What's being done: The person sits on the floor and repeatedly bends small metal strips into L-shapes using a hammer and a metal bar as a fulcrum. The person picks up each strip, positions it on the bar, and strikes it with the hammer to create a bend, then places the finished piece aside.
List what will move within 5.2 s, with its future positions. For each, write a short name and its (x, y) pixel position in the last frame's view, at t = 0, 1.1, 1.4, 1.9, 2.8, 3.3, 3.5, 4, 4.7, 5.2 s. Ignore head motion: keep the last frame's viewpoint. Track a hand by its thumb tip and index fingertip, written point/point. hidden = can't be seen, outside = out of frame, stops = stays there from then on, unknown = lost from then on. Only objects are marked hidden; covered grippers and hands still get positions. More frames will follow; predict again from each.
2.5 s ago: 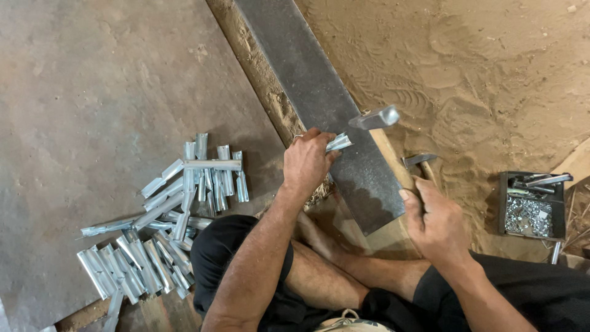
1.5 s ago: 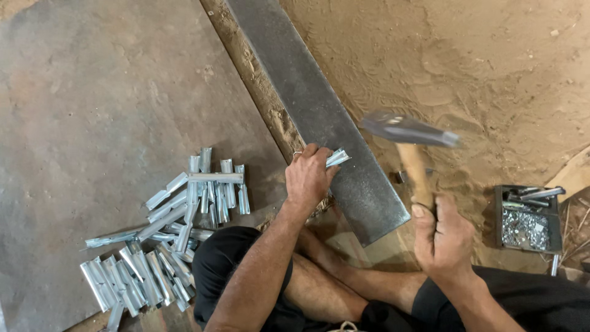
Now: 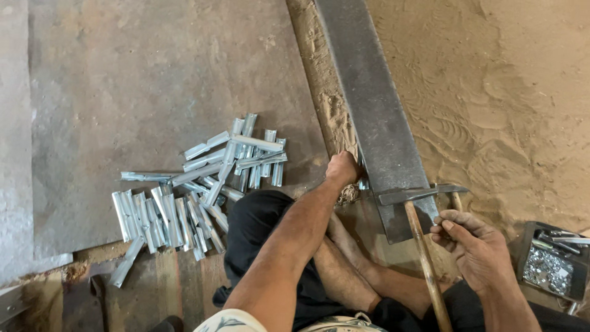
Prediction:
large hammer with light wooden handle: (423, 251) (423, 251) (423, 251) (434, 231) (436, 197) (443, 203) (426, 202) (427, 205) (424, 204) (477, 205)
folded silver metal strip: (362, 180) (327, 104) (338, 146) (361, 154) (362, 152) (367, 164) (367, 164) (368, 164) (368, 166) (367, 157)
small dark metal punch: hidden (401, 159) (437, 174) (450, 245) (448, 227) hidden hidden hidden hidden hidden
left hand: (362, 167)/(351, 162) (322, 106)/(317, 101) (340, 126)/(340, 120) (366, 160)/(363, 139) (368, 163)/(367, 144) (373, 173)/(371, 155) (370, 175)/(370, 158) (370, 174)/(372, 158) (368, 177)/(369, 162) (369, 167)/(366, 151)
right hand: (452, 222)/(445, 216) (381, 159)/(390, 155) (413, 171)/(423, 176) (428, 242)/(429, 245) (433, 220)/(444, 213) (442, 233)/(454, 222) (425, 229)/(435, 215) (425, 225)/(437, 211) (425, 226)/(435, 214) (454, 214)/(457, 207)

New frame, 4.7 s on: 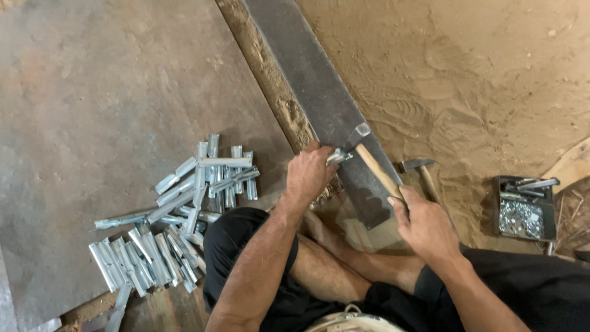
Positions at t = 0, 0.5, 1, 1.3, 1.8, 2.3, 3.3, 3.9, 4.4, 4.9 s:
large hammer with light wooden handle: (387, 183) (427, 173) (406, 230) (410, 236) (410, 236) (410, 236) (394, 178) (405, 172) (398, 167) (389, 177)
folded silver metal strip: (333, 159) (329, 150) (324, 145) (311, 127) (307, 128) (322, 154) (325, 161) (331, 150) stops
small dark metal punch: hidden hidden hidden (442, 195) (371, 145) (391, 141) hidden hidden hidden hidden
left hand: (335, 169)/(333, 154) (333, 159)/(327, 145) (317, 133)/(325, 122) (321, 129)/(328, 129) (317, 134)/(309, 127) (331, 160)/(324, 147) (331, 167)/(325, 152) (339, 159)/(333, 144) stops
right hand: (394, 203)/(401, 189) (412, 186)/(415, 179) (419, 213)/(413, 219) (433, 191)/(424, 183) (357, 147)/(357, 143) (373, 144)/(379, 142) (405, 202)/(412, 196) (415, 202)/(421, 192) (403, 197)/(409, 189) (400, 200)/(408, 188)

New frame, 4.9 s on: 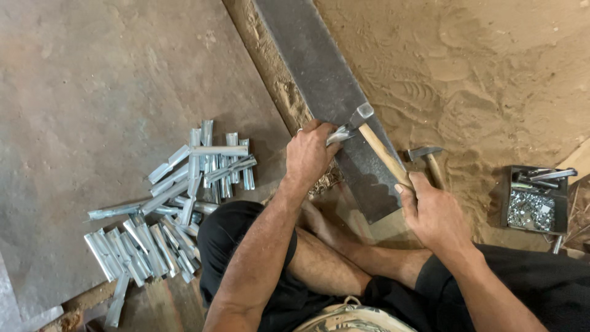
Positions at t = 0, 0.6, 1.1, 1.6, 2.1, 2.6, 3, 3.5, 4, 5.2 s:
large hammer with light wooden handle: (393, 166) (406, 156) (391, 164) (394, 163) (399, 158) (407, 155) (404, 147) (434, 169) (422, 166) (482, 135)
folded silver metal strip: (334, 137) (335, 138) (335, 137) (335, 138) (335, 137) (331, 134) (330, 135) (315, 141) (308, 121) (313, 120)
left hand: (339, 146)/(333, 131) (339, 147)/(335, 130) (340, 147)/(335, 131) (339, 145)/(333, 131) (340, 146)/(335, 129) (338, 143)/(330, 127) (338, 139)/(329, 127) (315, 121)/(326, 111) (312, 125)/(309, 109) (305, 128)/(303, 120)
right hand: (404, 191)/(413, 178) (411, 187)/(418, 172) (403, 189)/(409, 176) (405, 190)/(415, 174) (409, 188)/(419, 172) (419, 178)/(412, 185) (412, 164)/(421, 170) (511, 180)/(523, 193) (418, 185)/(434, 182) (449, 226)/(448, 221)

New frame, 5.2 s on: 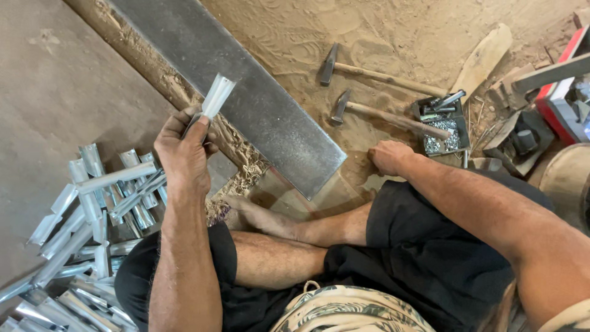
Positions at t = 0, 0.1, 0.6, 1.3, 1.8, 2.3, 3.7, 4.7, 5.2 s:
large hammer with light wooden handle: (383, 78) (383, 78) (383, 78) (383, 78) (383, 78) (383, 78) (383, 78) (370, 80) (300, 118)
small hammer with darker wooden handle: (387, 117) (387, 117) (380, 110) (199, 251) (313, 267) (330, 228) (335, 179) (328, 207) (328, 207)
folded silver metal strip: (210, 107) (215, 104) (231, 105) (235, 120) (237, 126) (240, 122) (221, 115) (225, 112) (231, 122)
left hand: (204, 119)/(199, 110) (207, 117)/(203, 109) (220, 116)/(214, 110) (233, 123)/(224, 123) (234, 131)/(221, 127) (236, 122)/(236, 129) (220, 130)/(230, 134) (227, 124)/(218, 107) (241, 129)/(229, 113)
right hand: (378, 171)/(377, 166) (376, 169)/(375, 165) (396, 115)/(405, 104) (326, 152)/(317, 121) (329, 162)/(318, 133) (327, 149)/(321, 121) (333, 166)/(324, 151) (372, 92)/(380, 89) (331, 144)/(329, 121)

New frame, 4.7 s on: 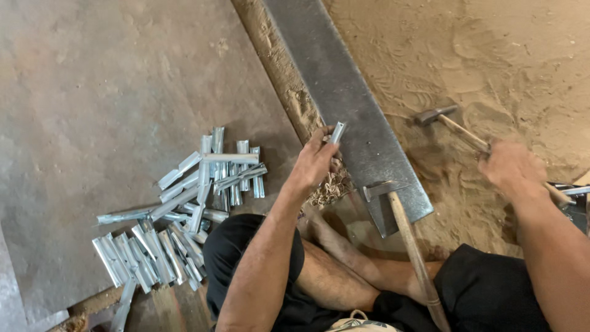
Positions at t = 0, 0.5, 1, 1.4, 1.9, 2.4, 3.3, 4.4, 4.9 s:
large hammer with light wooden handle: (484, 147) (411, 165) (408, 161) (407, 197) (407, 197) (407, 197) (407, 197) (412, 169) (417, 165)
folded silver metal strip: (335, 136) (337, 147) (335, 147) (362, 174) (388, 198) (393, 205) (380, 167) (302, 139) (333, 143)
left hand: (334, 147)/(330, 131) (344, 155)/(338, 138) (344, 156)/(337, 137) (365, 184)/(362, 164) (396, 210)/(397, 189) (399, 213)/(395, 204) (362, 171)/(372, 150) (297, 132)/(301, 121) (334, 149)/(331, 132)
right hand: (483, 158)/(492, 158) (431, 197)/(436, 175) (424, 200)/(431, 176) (423, 197)/(419, 179) (405, 203)/(406, 196) (400, 220)/(410, 213) (395, 176)/(403, 165) (418, 192)/(428, 178) (429, 192)/(434, 169)

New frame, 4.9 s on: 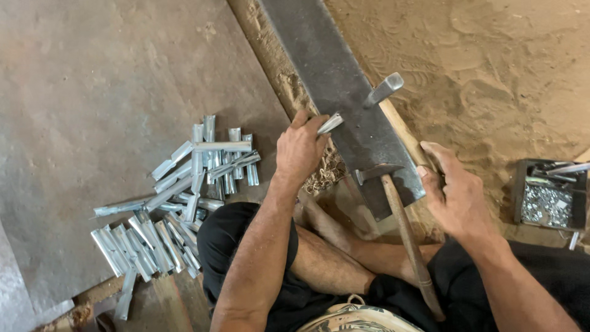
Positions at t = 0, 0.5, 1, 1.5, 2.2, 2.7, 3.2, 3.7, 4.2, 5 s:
large hammer with light wooden handle: (411, 146) (390, 141) (390, 140) (416, 138) (416, 138) (416, 138) (431, 124) (424, 132) (406, 141) (410, 142)
folded silver metal strip: (325, 127) (327, 123) (323, 121) (319, 122) (321, 110) (323, 115) (334, 116) stops
small dark metal punch: hidden hidden hidden hidden (552, 146) (409, 92) (454, 136) (465, 178) (440, 182) (443, 180)
left hand: (327, 133)/(324, 116) (327, 131)/(324, 113) (318, 135)/(316, 116) (323, 129)/(319, 112) (325, 118)/(318, 98) (328, 122)/(321, 108) (339, 123)/(333, 109) stops
right hand: (423, 173)/(429, 149) (400, 168)/(403, 143) (404, 167)/(398, 145) (535, 205)/(534, 195) (523, 155)/(521, 151) (390, 104)/(393, 103) (458, 146)/(461, 143) (446, 173)/(453, 180) (421, 177)/(429, 170) (431, 170)/(432, 187)

